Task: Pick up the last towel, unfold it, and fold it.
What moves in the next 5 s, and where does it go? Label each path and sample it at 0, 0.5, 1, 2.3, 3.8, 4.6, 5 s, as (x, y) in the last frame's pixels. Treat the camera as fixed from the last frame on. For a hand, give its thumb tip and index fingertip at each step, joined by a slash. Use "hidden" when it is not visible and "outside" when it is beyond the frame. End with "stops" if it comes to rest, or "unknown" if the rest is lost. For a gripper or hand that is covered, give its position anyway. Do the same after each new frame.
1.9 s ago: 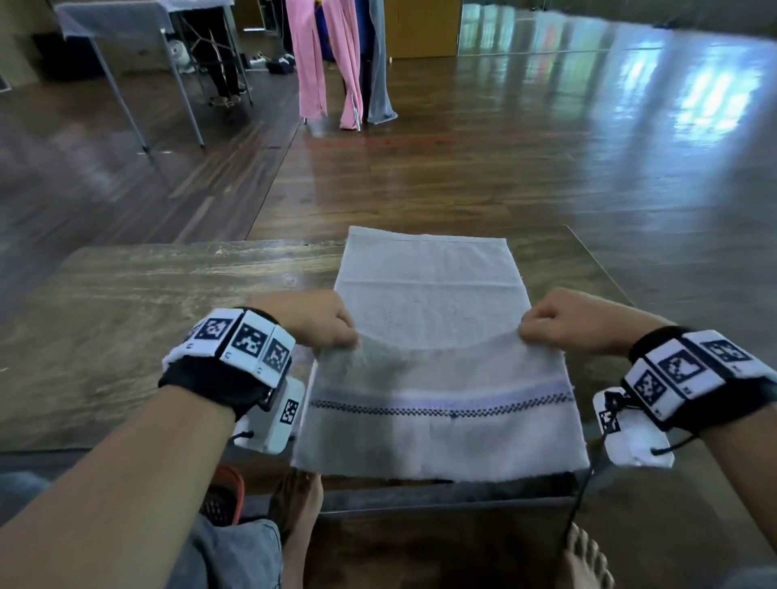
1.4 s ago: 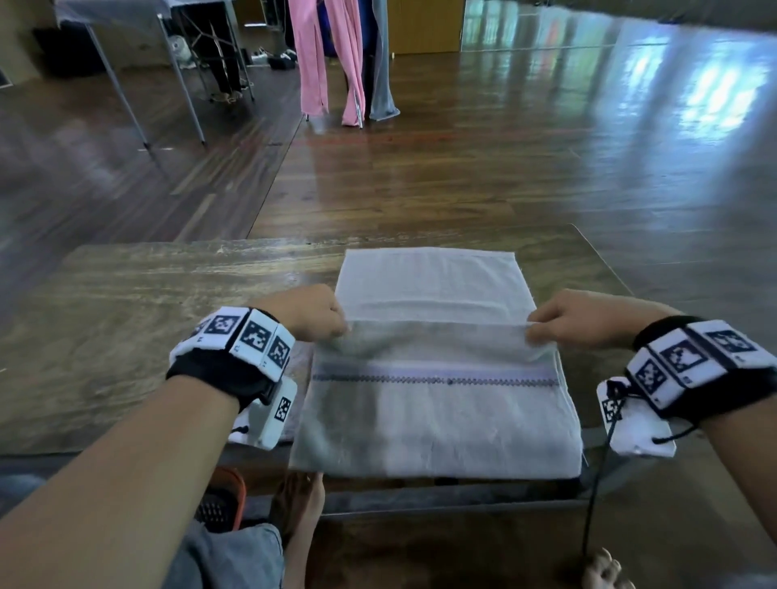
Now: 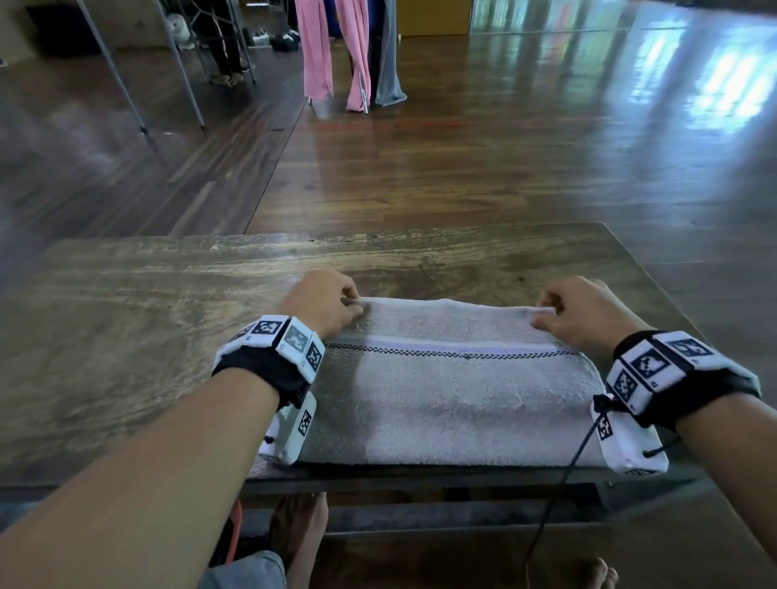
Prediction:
light grey towel with purple and checkered stripe: (452, 381) (450, 378) (447, 378) (432, 286) (441, 233) (432, 306) (429, 308)
left hand: (363, 306)/(355, 309) (352, 301)/(350, 302) (348, 305)/(345, 296) (324, 317)/(321, 320) (315, 245)/(311, 232) (324, 307)/(300, 315) (319, 333)/(304, 333)
right hand: (533, 320)/(546, 321) (538, 301)/(546, 312) (544, 310)/(545, 306) (553, 313)/(562, 318) (568, 238)/(573, 227) (546, 295)/(564, 311) (541, 332)/(559, 327)

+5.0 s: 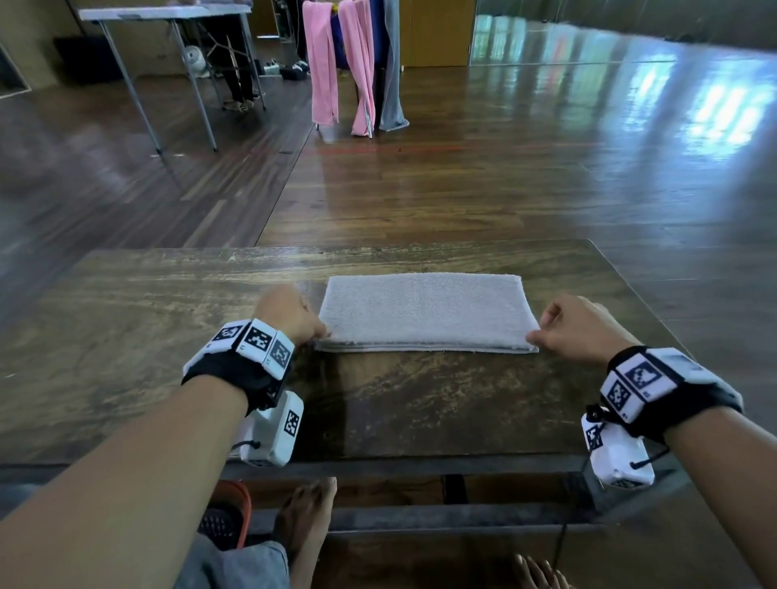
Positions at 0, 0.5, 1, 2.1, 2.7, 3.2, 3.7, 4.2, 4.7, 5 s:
light grey towel with purple and checkered stripe: (426, 312) (434, 334) (436, 353) (429, 355) (447, 328) (458, 320) (443, 336) (436, 341) (434, 336) (426, 345)
left hand: (327, 333)/(313, 334) (396, 344)/(365, 358) (438, 381)/(431, 321) (383, 350)/(362, 313) (393, 325)/(393, 314) (411, 321)/(405, 328) (417, 320)/(397, 337) (396, 299)/(376, 318) (394, 289)/(382, 306) (401, 305)/(384, 298)
right hand: (528, 335)/(543, 330) (485, 336)/(505, 358) (438, 378)/(435, 322) (436, 381)/(449, 354) (485, 354)/(473, 325) (491, 390)/(473, 321) (477, 339)/(478, 335) (468, 309)/(473, 320) (465, 297)/(478, 303) (461, 308)/(466, 305)

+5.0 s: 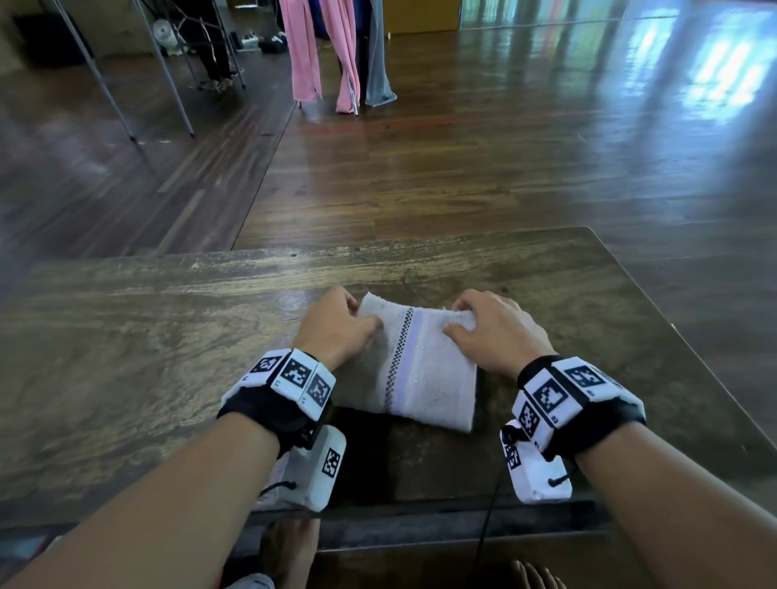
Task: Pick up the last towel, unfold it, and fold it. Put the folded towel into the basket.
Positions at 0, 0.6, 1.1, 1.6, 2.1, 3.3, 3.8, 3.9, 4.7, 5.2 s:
light grey towel with purple and checkered stripe: (408, 362) (417, 365) (412, 359) (426, 368) (441, 387) (439, 389) (454, 347) (447, 343) (142, 335) outside
left hand: (378, 317)/(360, 310) (419, 351)/(397, 351) (499, 360)/(477, 365) (435, 352)/(414, 327) (449, 404)/(432, 329) (420, 354)/(399, 372) (448, 327)/(439, 317) (443, 322)/(434, 311) (55, 317)/(69, 290) outside
right hand: (445, 320)/(452, 315) (481, 349)/(489, 366) (499, 379)/(486, 389) (460, 357)/(462, 376) (423, 403)/(439, 337) (423, 454)/(463, 333) (462, 336)/(509, 289) (460, 326)/(506, 285) (209, 321)/(216, 250) outside

